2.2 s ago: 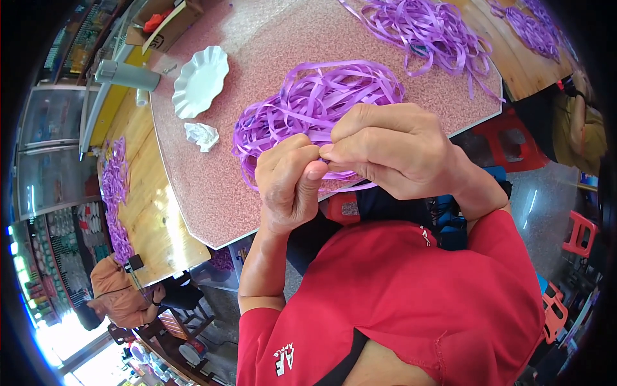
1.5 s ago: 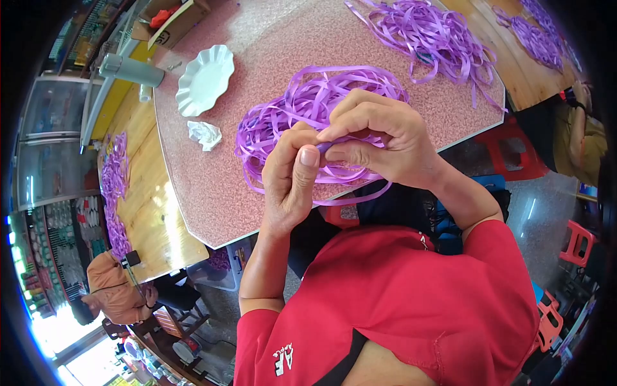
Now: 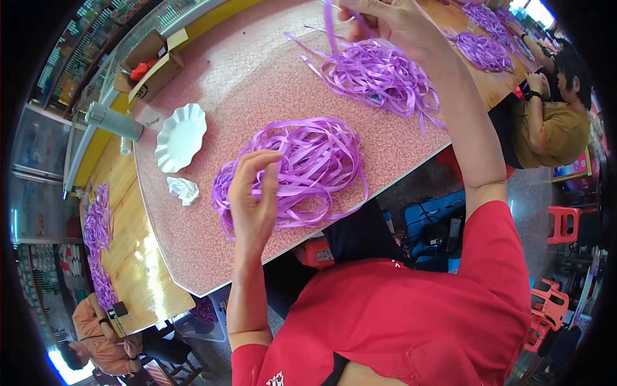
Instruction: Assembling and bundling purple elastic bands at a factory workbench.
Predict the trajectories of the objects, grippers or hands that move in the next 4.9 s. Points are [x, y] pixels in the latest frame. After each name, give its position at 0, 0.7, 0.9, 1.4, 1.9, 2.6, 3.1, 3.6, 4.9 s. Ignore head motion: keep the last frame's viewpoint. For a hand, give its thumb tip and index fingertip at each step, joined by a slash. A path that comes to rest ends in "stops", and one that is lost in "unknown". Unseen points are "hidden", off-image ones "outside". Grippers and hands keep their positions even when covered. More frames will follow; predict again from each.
purple elastic band: [331, 24] [308, 118] [280, 149] [279, 109] [283, 115] [271, 162] [271, 165] [266, 140] [265, 170]
left hand: [272, 165]/[274, 157] [293, 159]/[305, 159] [291, 158]/[296, 162] [213, 130]/[207, 124] [201, 144]/[191, 145] [251, 162]/[270, 174] [258, 155]/[275, 172] [244, 185]/[242, 182] [243, 171]/[254, 165]
right hand: outside/[345, 10] [318, 91]/[315, 80] [287, 149]/[275, 125] [277, 112]/[280, 109] [285, 118]/[285, 113] [285, 162]/[274, 155] [283, 164]/[274, 158] [263, 151]/[252, 139] [281, 176]/[270, 170]

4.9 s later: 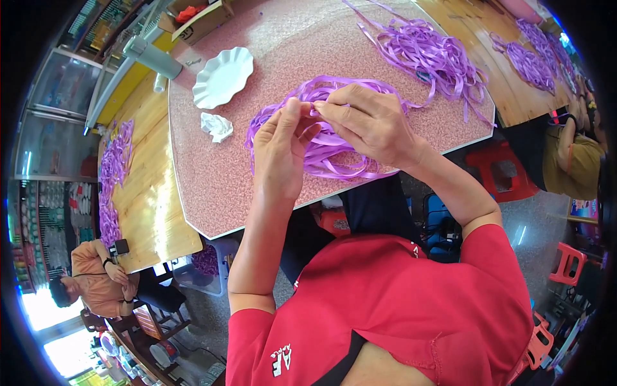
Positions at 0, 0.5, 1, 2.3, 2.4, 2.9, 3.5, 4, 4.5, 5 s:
purple elastic band: [316, 109] [318, 108] [319, 111] [324, 116] [324, 117] [330, 121] [332, 124] [331, 125] [336, 127] [345, 131]
left hand: [293, 106]/[304, 104] [314, 112]/[310, 108] [315, 115]/[306, 108] [319, 121]/[315, 119] [320, 121]/[316, 119] [324, 125]/[321, 124] [324, 126]/[325, 125] [326, 128]/[326, 127] [330, 129]/[330, 129] [342, 140]/[332, 119]
right hand: [330, 118]/[323, 107] [331, 115]/[326, 105] [328, 107]/[325, 113] [340, 122]/[333, 115] [340, 122]/[335, 116] [344, 123]/[337, 118] [341, 126]/[337, 121] [343, 126]/[337, 119] [344, 130]/[340, 121] [355, 130]/[353, 127]

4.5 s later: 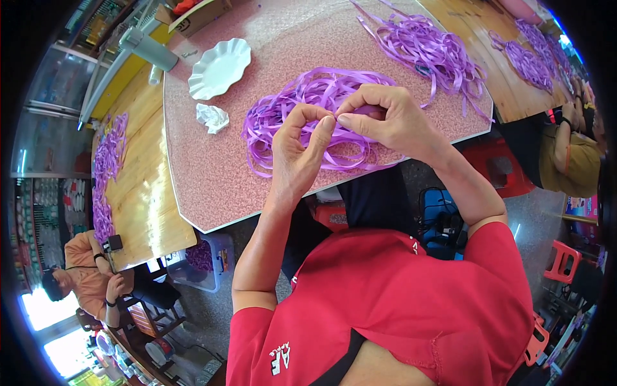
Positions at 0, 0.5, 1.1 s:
purple elastic band: [336, 117] [346, 121] [338, 164]
left hand: [331, 119]/[330, 119] [343, 129]/[333, 109] [316, 176]/[315, 175]
right hand: [345, 119]/[340, 111] [356, 120]/[353, 117] [350, 161]/[350, 158]

